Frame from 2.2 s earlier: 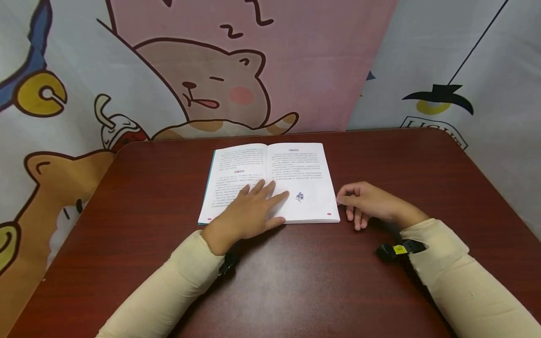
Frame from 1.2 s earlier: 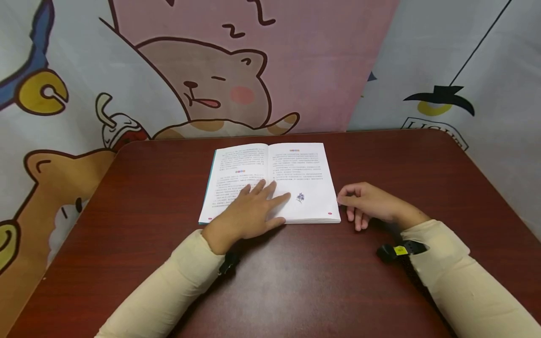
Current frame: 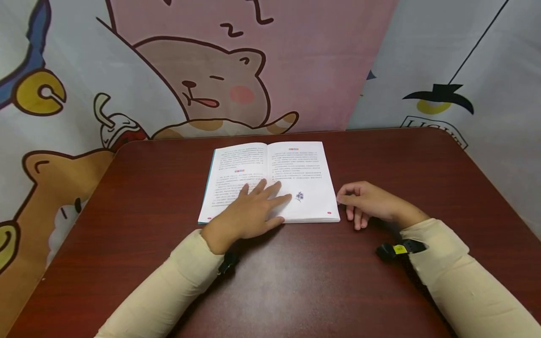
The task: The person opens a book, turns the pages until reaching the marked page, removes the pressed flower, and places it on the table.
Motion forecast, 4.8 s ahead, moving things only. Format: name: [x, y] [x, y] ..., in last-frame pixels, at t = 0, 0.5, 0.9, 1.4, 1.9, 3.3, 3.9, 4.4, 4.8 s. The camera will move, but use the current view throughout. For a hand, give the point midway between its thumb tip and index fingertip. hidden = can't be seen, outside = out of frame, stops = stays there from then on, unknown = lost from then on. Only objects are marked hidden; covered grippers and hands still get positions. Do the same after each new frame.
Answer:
book page with small flower drawing and blank back: [302, 180] [301, 179] [302, 177] [301, 176] [301, 175] [300, 174] [298, 169] [293, 166] [291, 165]
left hand: [294, 207] [293, 208] [292, 211] [294, 210] [292, 209] [292, 198] stops

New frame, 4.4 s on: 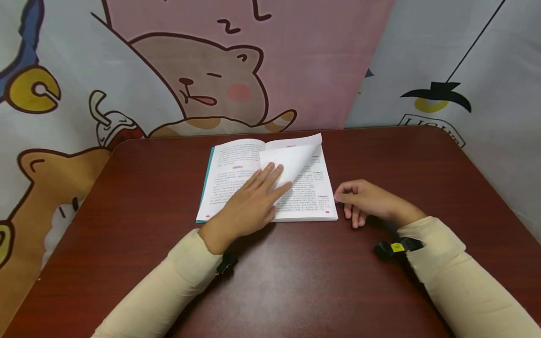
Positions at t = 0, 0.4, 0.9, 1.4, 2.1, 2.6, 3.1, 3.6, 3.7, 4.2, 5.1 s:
book page with small flower drawing and blank back: [291, 164] [289, 163] [281, 162] [276, 160] [268, 159] [260, 157] [255, 159] [246, 163] [240, 168] [235, 176] [234, 179]
left hand: [288, 194] [288, 195] [286, 194] [284, 193] [281, 190] [280, 190] [279, 190] [277, 191] [277, 192] [278, 193] [290, 204]

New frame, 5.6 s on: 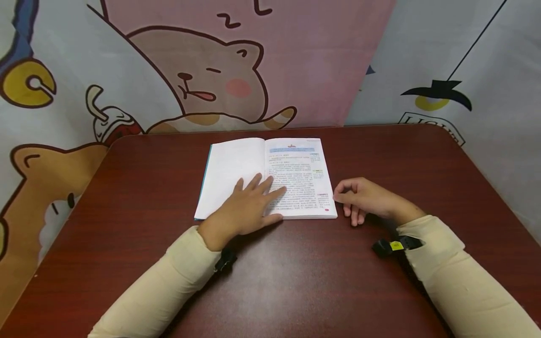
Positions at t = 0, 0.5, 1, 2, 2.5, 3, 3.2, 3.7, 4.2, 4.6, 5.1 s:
book page with blue heading and colorful illustration: [298, 177] [298, 177] [298, 177] [298, 175] [299, 173] [298, 171] [299, 172] [298, 170] [298, 169] [298, 169] [292, 167]
left hand: [290, 203] [290, 202] [290, 201] [289, 201] [286, 202] [289, 203] [289, 205] [295, 195] [295, 189] [290, 188] [287, 186]

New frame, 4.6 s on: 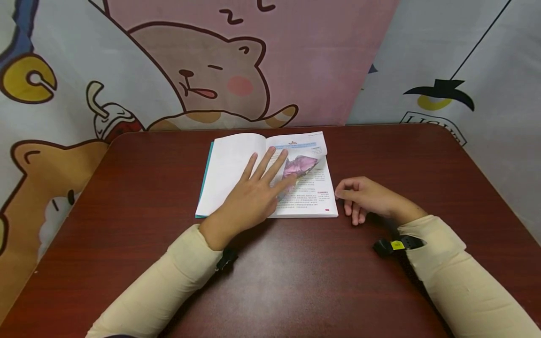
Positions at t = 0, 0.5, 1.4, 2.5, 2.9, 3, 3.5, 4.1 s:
book page with blue heading and colorful illustration: [299, 167] [293, 165] [287, 162] [281, 159] [275, 156] [274, 155] [266, 153] [239, 166]

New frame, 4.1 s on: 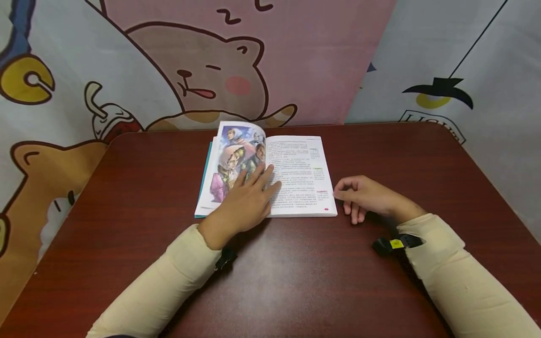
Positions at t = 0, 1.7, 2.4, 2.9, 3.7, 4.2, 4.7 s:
left hand: [282, 191] [291, 203] [291, 202] [290, 201] [288, 207] [288, 207] [292, 194]

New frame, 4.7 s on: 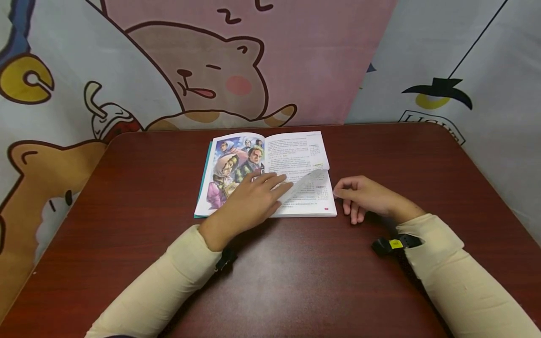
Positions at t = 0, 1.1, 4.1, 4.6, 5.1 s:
book page with text and colored margin notes: [299, 167] [297, 167] [234, 173] stops
left hand: [292, 193] [289, 192] [280, 194] [288, 197] [291, 203]

